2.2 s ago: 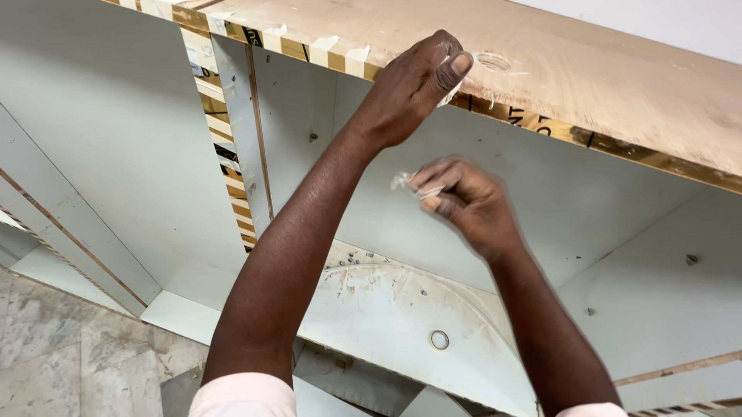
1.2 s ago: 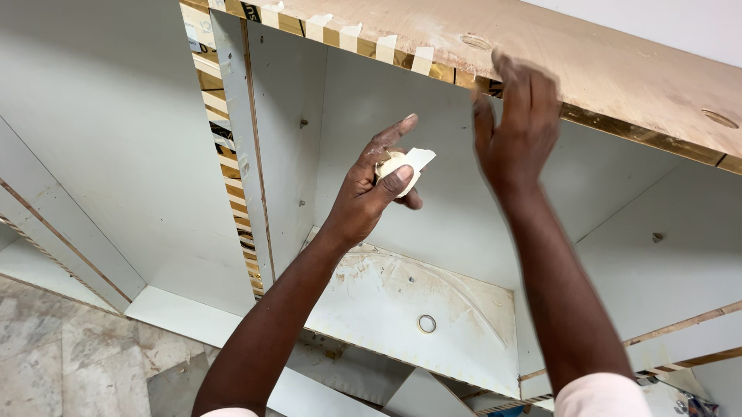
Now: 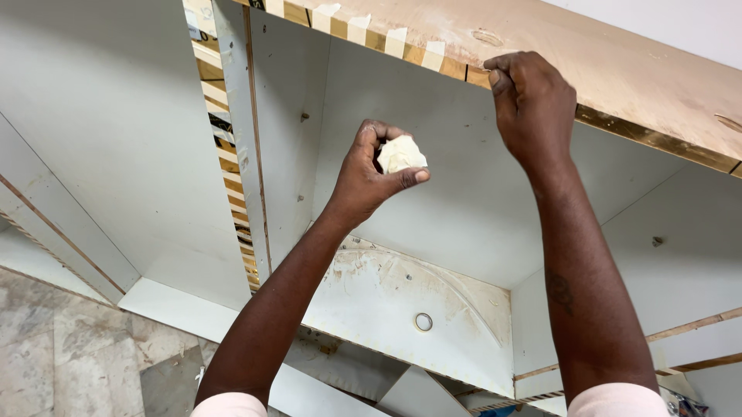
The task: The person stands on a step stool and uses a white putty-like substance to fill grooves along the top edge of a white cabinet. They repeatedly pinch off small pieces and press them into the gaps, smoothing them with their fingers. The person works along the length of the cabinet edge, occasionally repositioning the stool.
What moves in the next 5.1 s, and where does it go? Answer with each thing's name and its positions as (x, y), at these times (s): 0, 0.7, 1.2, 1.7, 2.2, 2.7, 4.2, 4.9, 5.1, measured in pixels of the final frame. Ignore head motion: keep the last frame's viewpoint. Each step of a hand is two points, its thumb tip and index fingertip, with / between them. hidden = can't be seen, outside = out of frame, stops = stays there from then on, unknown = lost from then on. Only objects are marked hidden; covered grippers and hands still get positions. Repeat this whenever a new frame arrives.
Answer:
wad of white masking tape: (401, 156) (390, 103) (415, 39) outside outside outside outside stops
left hand: (426, 173)/(401, 134) (412, 117)/(395, 81) outside outside outside (454, 4)/outside (457, 5)/(429, 19) (462, 6)/(440, 5) (462, 8)/(439, 6)
right hand: (495, 72)/(495, 74) (490, 48)/(475, 42) (433, 106)/(436, 103) (437, 73)/(431, 62) (427, 68)/(429, 58) (432, 67)/(425, 61) (432, 82)/(422, 85) (442, 63)/(447, 72) (444, 62)/(444, 71)

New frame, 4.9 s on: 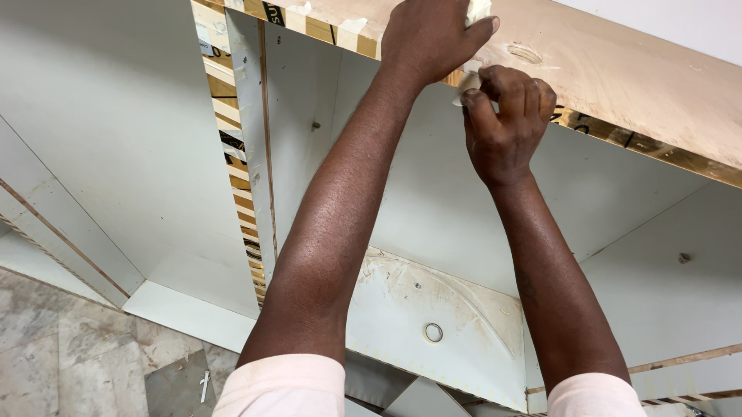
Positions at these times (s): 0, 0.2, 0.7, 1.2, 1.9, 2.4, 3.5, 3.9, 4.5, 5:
wad of white masking tape: (478, 10) (479, 12) hidden hidden (452, 30) (451, 20) (425, 15) (426, 23) (433, 28) (431, 18)
strip of masking tape: (468, 81) (468, 84) (478, 67) (484, 64) (490, 52) (513, 24) (515, 18) (511, 22) (505, 28) (506, 32)
left hand: (490, 24)/(464, 21) (490, 26)/(463, 22) (487, 15)/(467, 23) (479, 7)/(458, 27) (485, 19)/(471, 43) (500, 61)/outside (496, 48)/(478, 16) (497, 75)/(478, 7) (496, 78)/(478, 41) (500, 64)/(478, 26)
right hand: (469, 89)/(475, 99) (473, 88)/(473, 99) (489, 50)/(501, 47) (498, 52)/(505, 48) (511, 47)/(510, 51) (566, 0)/(546, 17) (581, 7)/(550, 21) (570, 10)/(544, 21) (546, 14)/(522, 20) (538, 36)/(508, 34)

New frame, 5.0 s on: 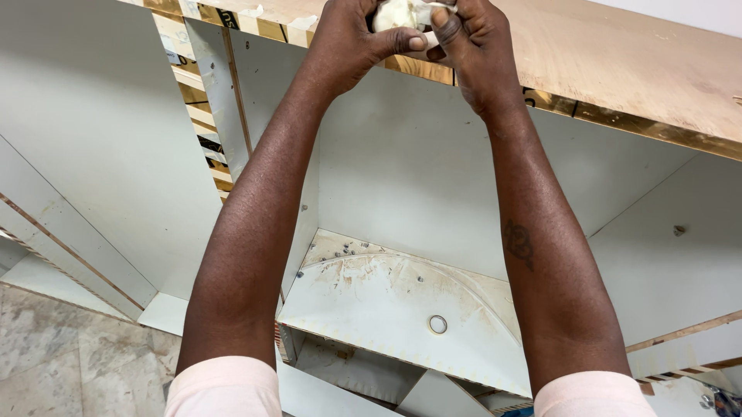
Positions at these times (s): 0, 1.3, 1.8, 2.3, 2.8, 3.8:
wad of white masking tape: (395, 15) (406, 314) (406, 314) (406, 314) (406, 314) (414, 318)
left hand: (421, 43)/(405, 12) (416, 81)/(417, 77) unknown

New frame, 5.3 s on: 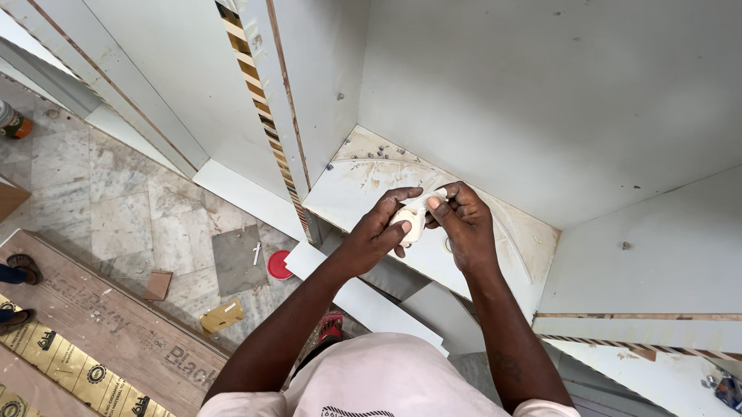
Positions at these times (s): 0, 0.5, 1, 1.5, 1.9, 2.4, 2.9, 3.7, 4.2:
wad of white masking tape: (408, 225) (414, 242) (389, 221) (358, 226) (352, 218) (323, 193) (323, 213) outside hidden
left hand: (406, 223)/(415, 192) (412, 248)/(420, 194) (410, 225)/(402, 179) (362, 210)/(366, 205) (357, 199)/(370, 181) (316, 159)/(333, 181) (330, 187)/(347, 190) outside outside
right hand: (434, 199)/(436, 198) (461, 187)/(463, 187) (410, 215)/(406, 199) (365, 233)/(367, 198) (364, 222)/(365, 200) (368, 186)/(372, 177) outside outside outside

